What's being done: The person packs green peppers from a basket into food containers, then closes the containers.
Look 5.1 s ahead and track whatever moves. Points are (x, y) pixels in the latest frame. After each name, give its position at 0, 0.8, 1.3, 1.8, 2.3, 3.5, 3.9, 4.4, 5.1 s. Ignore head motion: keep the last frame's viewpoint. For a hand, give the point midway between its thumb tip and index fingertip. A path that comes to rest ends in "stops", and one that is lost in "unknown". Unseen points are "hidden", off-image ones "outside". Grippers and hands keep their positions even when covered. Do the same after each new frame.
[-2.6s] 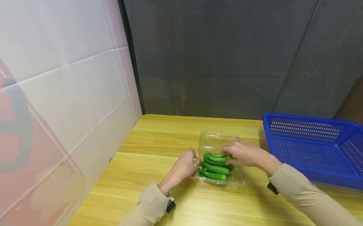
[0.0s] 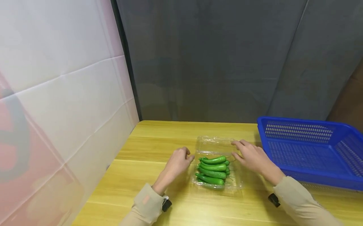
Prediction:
left hand: (184, 155) (188, 153) (189, 151) (189, 149) (188, 149) (183, 152) (183, 152) (184, 154) (183, 160)
right hand: (223, 148) (229, 154) (229, 156) (228, 152) (229, 153) (231, 156) (230, 157) (229, 159) (229, 163)

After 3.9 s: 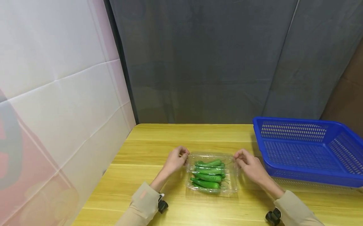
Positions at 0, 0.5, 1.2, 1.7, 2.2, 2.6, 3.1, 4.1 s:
left hand: (180, 154) (181, 157) (181, 162) (181, 169) (181, 175) (181, 180) (182, 185) (186, 184)
right hand: (227, 158) (226, 160) (226, 164) (228, 169) (230, 175) (230, 184) (230, 191) (228, 186)

